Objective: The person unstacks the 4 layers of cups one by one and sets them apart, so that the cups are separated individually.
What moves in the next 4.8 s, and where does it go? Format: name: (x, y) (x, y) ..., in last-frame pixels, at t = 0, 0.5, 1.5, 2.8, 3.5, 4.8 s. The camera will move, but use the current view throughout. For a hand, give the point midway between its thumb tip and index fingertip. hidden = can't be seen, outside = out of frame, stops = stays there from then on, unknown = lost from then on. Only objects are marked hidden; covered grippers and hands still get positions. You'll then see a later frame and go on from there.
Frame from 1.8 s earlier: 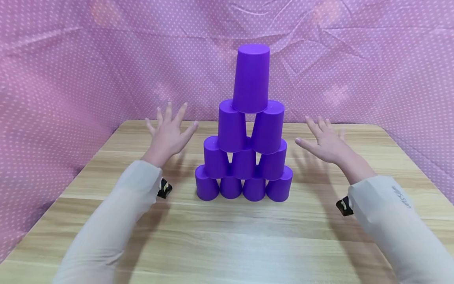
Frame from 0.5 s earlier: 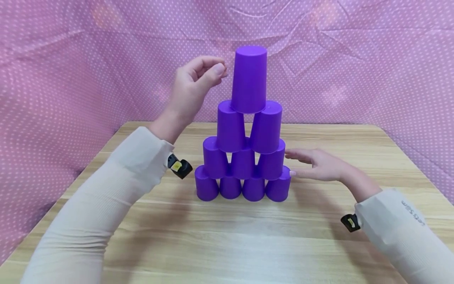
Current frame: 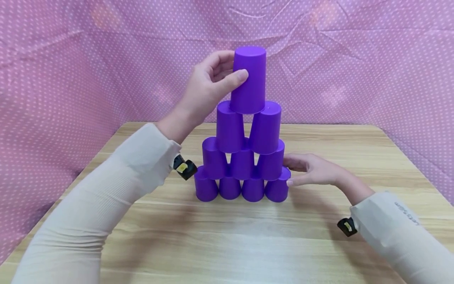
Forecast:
purple plastic cup: (248, 80) (248, 81) (245, 77) (179, 57) (157, 76) (150, 127)
left hand: (240, 67) (248, 73) (246, 73) (178, 50) (156, 70) (147, 123)

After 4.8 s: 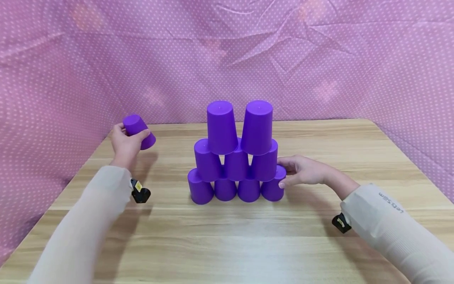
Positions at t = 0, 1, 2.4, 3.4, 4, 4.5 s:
purple plastic cup: (139, 132) (141, 152) stops
left hand: (135, 127) (137, 148) (141, 92) (198, 96) (216, 107) (219, 112)

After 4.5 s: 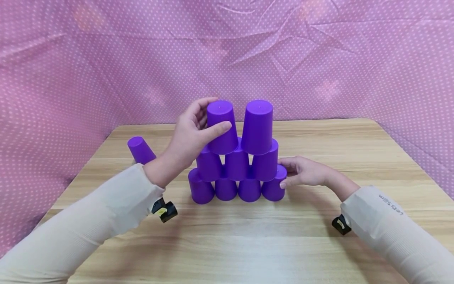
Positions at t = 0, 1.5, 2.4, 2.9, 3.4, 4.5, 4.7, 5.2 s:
purple plastic cup: (222, 127) (222, 127) (207, 116) (184, 110) (166, 125) (158, 153) (156, 155) (154, 158)
left hand: (220, 112) (223, 126) (208, 114) (185, 108) (167, 122) (158, 149) (154, 150) (151, 153)

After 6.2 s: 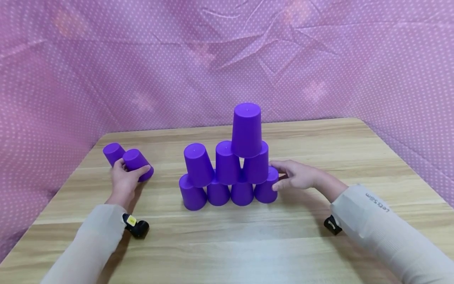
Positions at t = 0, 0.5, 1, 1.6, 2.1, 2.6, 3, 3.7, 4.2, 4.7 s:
left hand: (135, 163) (133, 157) (130, 152) (131, 144) (138, 129) (153, 122) (165, 120) (194, 114) (223, 118) (240, 126)

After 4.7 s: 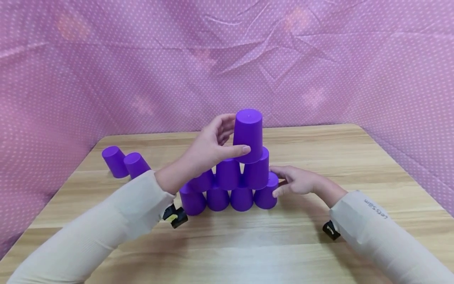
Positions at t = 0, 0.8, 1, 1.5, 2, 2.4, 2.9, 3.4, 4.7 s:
purple plastic cup: (248, 136) (247, 136) (248, 136) (240, 128) (220, 119) (203, 118) (180, 118) (160, 121) (106, 145)
left hand: (241, 131) (246, 139) (246, 137) (237, 131) (218, 123) (202, 123) (179, 121) (161, 124) (105, 146)

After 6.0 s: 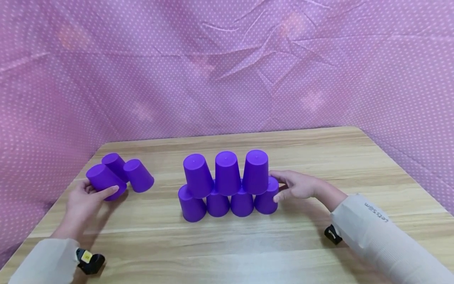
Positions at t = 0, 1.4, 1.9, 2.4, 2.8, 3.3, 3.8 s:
purple plastic cup: (106, 182) (113, 188) (114, 188) (117, 188) stops

